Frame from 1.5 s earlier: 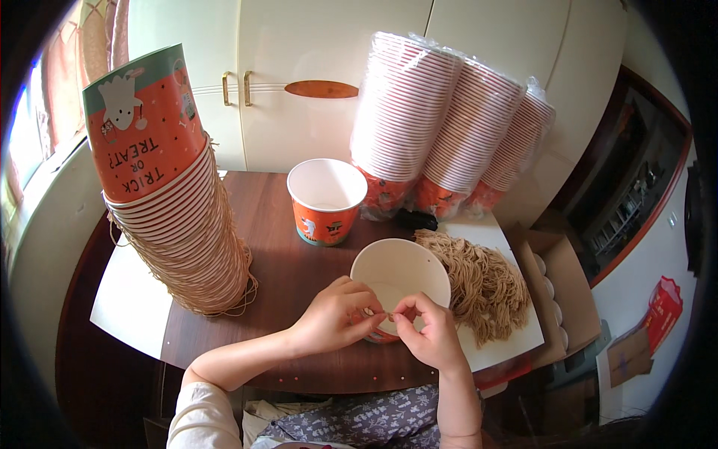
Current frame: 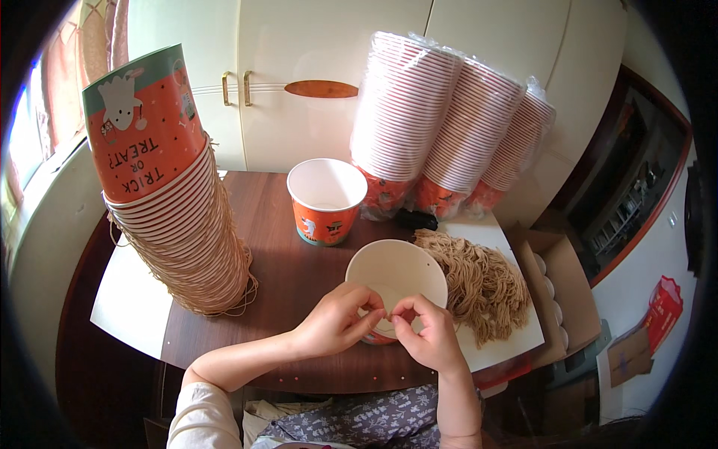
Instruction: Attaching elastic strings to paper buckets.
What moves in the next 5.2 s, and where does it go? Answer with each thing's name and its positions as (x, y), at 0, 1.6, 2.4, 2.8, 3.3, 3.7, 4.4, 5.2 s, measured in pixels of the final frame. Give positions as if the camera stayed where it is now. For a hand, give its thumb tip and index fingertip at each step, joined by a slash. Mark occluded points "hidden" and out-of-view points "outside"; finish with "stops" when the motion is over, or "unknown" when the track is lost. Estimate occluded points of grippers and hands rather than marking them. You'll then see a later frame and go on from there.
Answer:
orange Halloween paper bucket: (395, 287) (392, 290) (391, 289) (391, 290) (388, 300) (393, 296) (391, 291) (393, 289)
tan elastic string: (388, 317) (389, 313) (393, 318) (394, 320) (389, 285) (441, 252) (444, 249) (449, 254)
left hand: (380, 312)/(376, 307) (380, 312)/(381, 308) (383, 321)/(383, 310) (386, 326)/(385, 320) (383, 304)/(374, 297) (362, 321)/(357, 315) (359, 320)/(361, 305) (358, 311)/(358, 306)
right hand: (394, 317)/(398, 313) (399, 312)/(400, 311) (399, 320)/(401, 309) (401, 319)/(410, 303) (400, 269)/(415, 269) (447, 223)/(462, 221) (462, 229)/(474, 225) (473, 231)/(482, 227)

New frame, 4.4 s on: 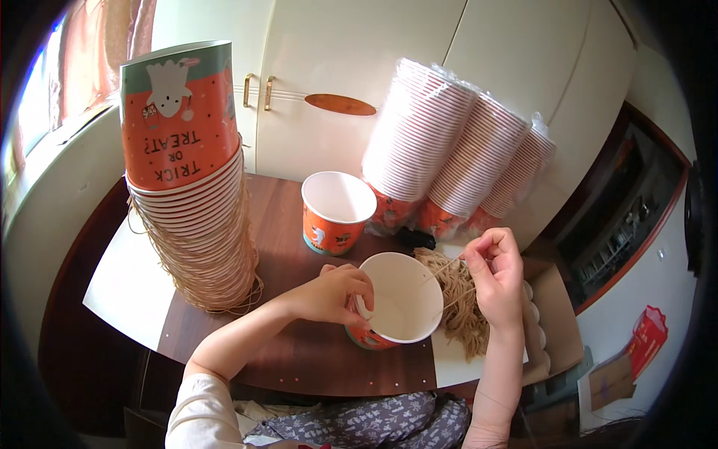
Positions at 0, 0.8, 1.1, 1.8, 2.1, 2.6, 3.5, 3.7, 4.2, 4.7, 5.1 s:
orange Halloween paper bucket: (395, 301) (397, 299) (396, 299) (400, 299) (397, 297) (374, 285) (377, 332) (386, 329) (393, 307) stops
tan elastic string: (451, 265) (453, 270) (453, 271) (458, 270) (466, 271) (456, 269) (429, 313) (436, 307) (391, 337) stops
left hand: (364, 326)/(366, 312) (363, 317)/(364, 312) (357, 317)/(354, 312) (367, 325)/(375, 316) (364, 320)/(368, 315) (339, 257)/(341, 254) (345, 375)/(358, 354) (350, 372)/(344, 371) (354, 355)/(347, 353) (360, 356)/(354, 354) (363, 355)/(357, 351)
right hand: (467, 248)/(478, 246) (476, 251)/(483, 249) (474, 251)/(481, 250) (476, 255)/(484, 253) (482, 259)/(491, 254) (540, 274)/(540, 265) (486, 299)/(488, 294) (434, 320)/(441, 310) (390, 340)/(395, 335) stops

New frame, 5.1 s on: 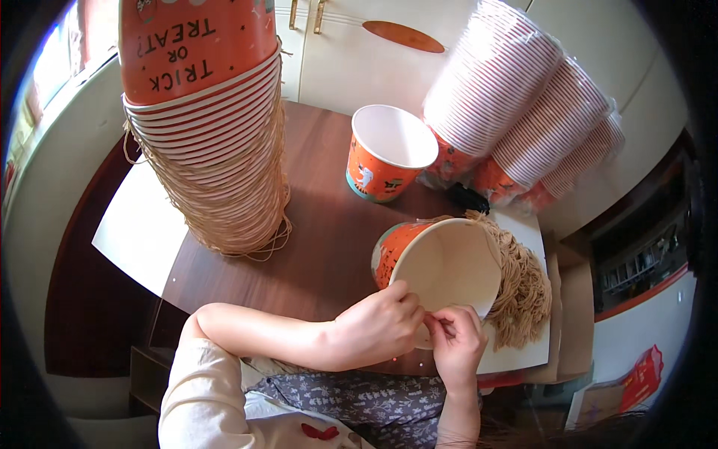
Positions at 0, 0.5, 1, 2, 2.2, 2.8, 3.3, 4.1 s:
orange Halloween paper bucket: (440, 274) (438, 276) (439, 279) (438, 280) (438, 279) (438, 279) (439, 280) (461, 256)
tan elastic string: (430, 315) (436, 325) (436, 331) (433, 329) (430, 329) (430, 330) (424, 326) (451, 296)
left hand: (396, 331)/(389, 324) (391, 331)/(385, 327) (389, 334)/(383, 328) (389, 335)/(382, 329) (390, 335)/(383, 329) (389, 335)/(383, 329) (391, 334)/(384, 328) (427, 298)/(434, 287)
right hand: (426, 318)/(435, 314) (435, 320)/(446, 316) (438, 327)/(444, 319) (434, 331)/(436, 323) (433, 332)/(434, 325) (432, 338)/(435, 326) (428, 340)/(429, 327) (451, 310)/(460, 286)

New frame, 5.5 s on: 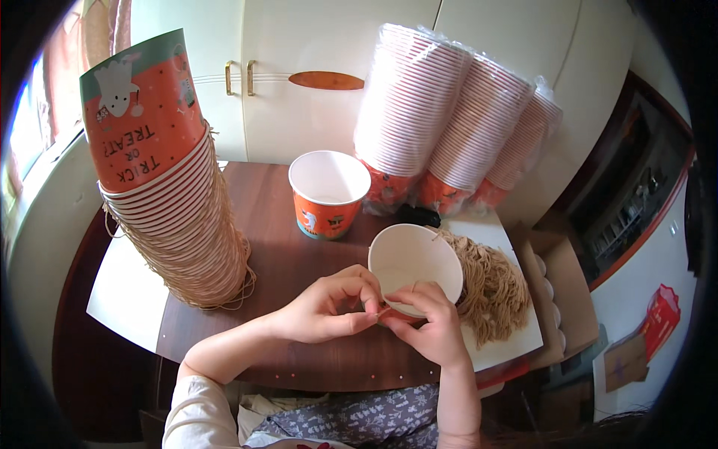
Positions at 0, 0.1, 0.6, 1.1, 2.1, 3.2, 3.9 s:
tan elastic string: (385, 302) (387, 312) (395, 309) (401, 295) (403, 310) (388, 327) (399, 302)
left hand: (371, 322)/(370, 319) (376, 325)/(376, 321) (396, 325)/(397, 310) (392, 303)/(394, 305) (396, 307)/(396, 315) (390, 322)/(386, 319) (386, 325)/(385, 305)
right hand: (390, 318)/(393, 295) (386, 320)/(389, 302) (397, 309)/(397, 302) (424, 300)/(411, 288) (412, 312)/(418, 308) (397, 324)/(400, 313) (396, 325)/(401, 321)

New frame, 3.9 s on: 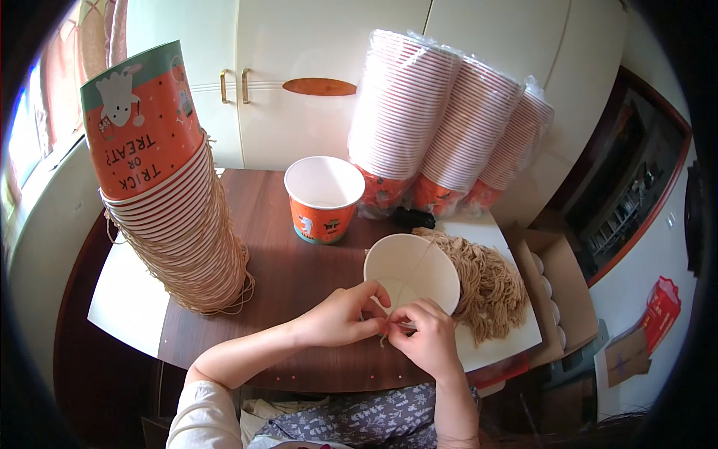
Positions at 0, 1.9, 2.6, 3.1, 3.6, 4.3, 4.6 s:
left hand: (384, 324)/(382, 305) (382, 320)/(386, 315) (382, 316)/(388, 319) (383, 315)/(387, 318) (384, 309)/(387, 315) stops
right hand: (394, 324)/(398, 320) (395, 319)/(401, 315) (394, 322)/(402, 321) (394, 323)/(400, 323) (399, 320)/(406, 317) (400, 321)/(409, 307) (391, 324)/(398, 312)

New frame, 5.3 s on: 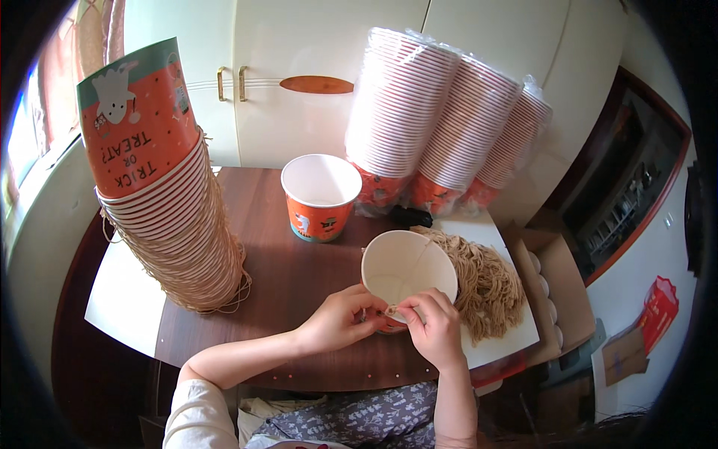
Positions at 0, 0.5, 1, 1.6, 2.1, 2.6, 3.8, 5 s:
left hand: (377, 319)/(387, 307) (383, 314)/(383, 312) (383, 309)/(386, 308) (382, 306)/(388, 305) (380, 303)/(386, 304) (381, 310)/(382, 308) stops

